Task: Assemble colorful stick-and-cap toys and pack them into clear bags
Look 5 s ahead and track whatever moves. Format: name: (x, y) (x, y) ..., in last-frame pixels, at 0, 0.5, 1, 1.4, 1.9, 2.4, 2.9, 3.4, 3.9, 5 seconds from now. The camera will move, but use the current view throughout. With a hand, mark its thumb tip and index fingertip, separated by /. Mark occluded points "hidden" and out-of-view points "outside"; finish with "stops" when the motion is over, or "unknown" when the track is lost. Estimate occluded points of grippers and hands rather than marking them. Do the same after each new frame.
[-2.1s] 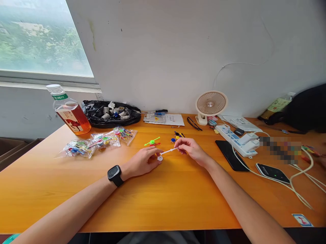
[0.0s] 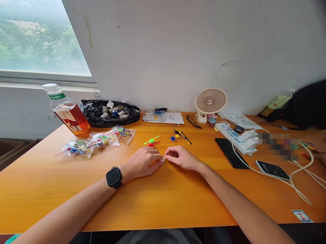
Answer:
blue arrow stick: hidden hidden hidden (183, 135) (185, 135) (188, 137) (190, 133) (181, 135) (180, 139) (188, 148)
blue round cap: (173, 138) (173, 138) (173, 138) (173, 138) (173, 138) (173, 138) (173, 138) (173, 138) (173, 138) (179, 153)
left hand: (163, 162)/(163, 164) (163, 164)/(164, 165) (155, 146)/(160, 145) (154, 144)/(156, 140) (153, 144)/(155, 140) (153, 144)/(156, 141) stops
right hand: (164, 158)/(166, 160) (164, 158)/(165, 160) (174, 137)/(184, 153) (184, 138)/(183, 138) (184, 140)/(184, 141) (191, 135)/(188, 133) (187, 131)/(185, 131) (182, 135)/(180, 136) (180, 139)/(177, 140) (186, 149)/(187, 154)

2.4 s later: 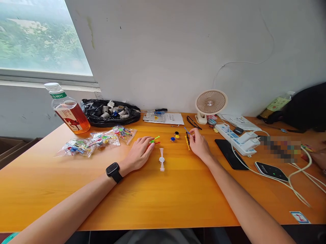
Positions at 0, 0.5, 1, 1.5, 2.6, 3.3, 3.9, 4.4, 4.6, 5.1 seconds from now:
white arrow stick: (162, 159) (162, 159) (162, 159) (162, 159) (162, 159) (162, 158) (160, 141) stops
white round cap: (162, 160) (162, 160) (162, 160) (162, 160) (162, 160) (162, 159) (160, 142) stops
blue arrow stick: (187, 138) (190, 134) (181, 136) (180, 139) (188, 148) (173, 158) (173, 154) (171, 157) (171, 157) (169, 155)
blue round cap: (173, 139) (173, 139) (173, 139) (173, 139) (178, 154) (163, 166) (161, 153) (156, 159) (153, 160) (158, 154)
left hand: (154, 144)/(156, 141) (153, 144)/(156, 141) (153, 145)/(156, 142) (154, 146)/(157, 142) (154, 146)/(157, 142) (154, 146)/(158, 142) (157, 150)/(161, 144) (159, 150)/(159, 150) (158, 151)/(161, 151) (157, 159)/(162, 156)
right hand: (191, 135)/(188, 134) (187, 131)/(185, 132) (181, 136)/(180, 137) (180, 140)/(177, 141) (186, 150)/(187, 154) (169, 160)/(170, 165) (169, 153)/(167, 157) (169, 160)/(166, 162) (170, 158)/(166, 160) (171, 155)/(168, 156)

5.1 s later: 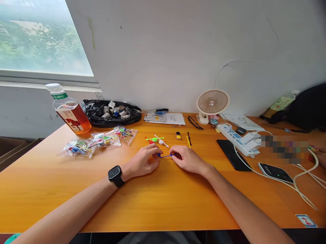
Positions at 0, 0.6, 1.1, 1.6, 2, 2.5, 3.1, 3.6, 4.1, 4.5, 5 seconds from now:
blue arrow stick: (170, 156) (173, 147) (162, 159) (161, 160) (162, 161) (161, 161) (164, 162) (163, 161) (164, 161) (164, 164) (164, 164)
blue round cap: (159, 155) (162, 160) (163, 160) (162, 161) (164, 162) stops
left hand: (158, 160)/(164, 157) (163, 164)/(163, 157) (163, 163)/(164, 152) (163, 163)/(164, 161) (164, 165)/(165, 163) (163, 162)/(165, 164) (163, 159)/(165, 157) (164, 161)/(162, 161) (163, 156)/(160, 158) (158, 149)/(158, 153) (157, 147)/(158, 150)
right hand: (173, 156)/(170, 157) (175, 147)/(174, 147) (167, 156)/(165, 156) (164, 158)/(165, 156) (164, 159)/(165, 158) (163, 160)/(164, 159) (168, 151)/(169, 155) (172, 146)/(175, 156) unknown

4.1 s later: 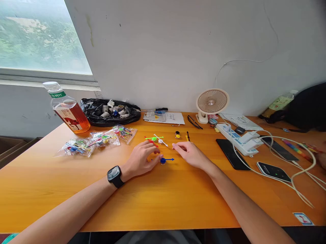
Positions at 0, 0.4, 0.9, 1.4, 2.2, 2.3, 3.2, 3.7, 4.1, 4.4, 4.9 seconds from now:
yellow arrow stick: (187, 139) (187, 139) (188, 143) (185, 140) (184, 137) (183, 136) (185, 136) (186, 137) (185, 137) (186, 139) (180, 157)
yellow round cap: (178, 136) (178, 136) (178, 136) (178, 136) (178, 136) (178, 136) (178, 136) (178, 137) (179, 137) (179, 139) (176, 153)
left hand: (162, 156)/(160, 157) (157, 148)/(158, 152) (156, 146)/(157, 150) (156, 146)/(156, 150) (156, 146)/(157, 151) (156, 145)/(157, 151) (157, 146)/(158, 151) (157, 146)/(158, 151) (156, 146)/(158, 151) (157, 147)/(158, 152) (161, 155)/(160, 159)

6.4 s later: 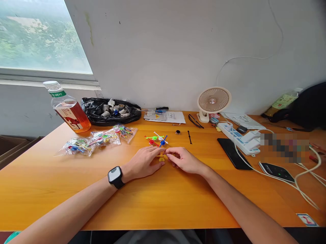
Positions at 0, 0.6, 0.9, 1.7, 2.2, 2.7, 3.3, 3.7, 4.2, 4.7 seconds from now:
yellow arrow stick: (164, 155) (162, 159) (160, 160) (158, 162) (159, 162) (164, 160) stops
black arrow stick: (190, 137) (190, 137) (190, 137) (190, 137) (190, 137) (190, 137) (190, 137) (186, 136) (184, 136) (187, 143)
left hand: (164, 163)/(167, 153) (164, 163)/(162, 159) (164, 163)/(161, 161) (163, 163)/(162, 164) (161, 163)/(160, 165) (163, 159)/(162, 159) (159, 147)/(160, 150) (157, 145)/(159, 148) stops
right hand: (165, 156)/(164, 160) (164, 155)/(164, 155) (164, 156)/(162, 156) (165, 160)/(163, 161) (165, 160)/(165, 164) (166, 155)/(166, 158) (179, 141)/(184, 146) (189, 141)/(189, 139) (189, 140)/(185, 137) (188, 141)/(185, 142)

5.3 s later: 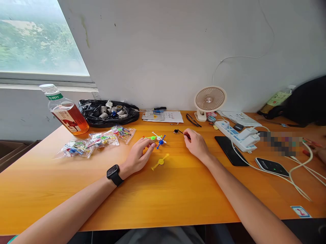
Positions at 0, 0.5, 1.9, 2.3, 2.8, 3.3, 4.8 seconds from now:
yellow arrow stick: (161, 161) (161, 161) (161, 161) (160, 155) (164, 142) stops
yellow round cap: (161, 162) (161, 162) (161, 162) (160, 156) (165, 142) stops
black arrow stick: (183, 134) (183, 135) (173, 159) (168, 154) (172, 143) (169, 142) (161, 158)
black round cap: (176, 131) (176, 131) (167, 171) (156, 168) (157, 165) (161, 158) (163, 160)
left hand: (155, 145)/(156, 148) (155, 146)/(157, 149) (156, 147)/(157, 150) (156, 147)/(157, 148) (156, 167)/(162, 163) (160, 158)/(161, 161) (158, 160)/(162, 160)
right hand: (186, 136)/(183, 135) (184, 135)/(179, 133) (176, 162)/(172, 166) (169, 155)/(165, 158) (174, 142)/(170, 144) (173, 142)/(169, 141) (167, 160)/(165, 163)

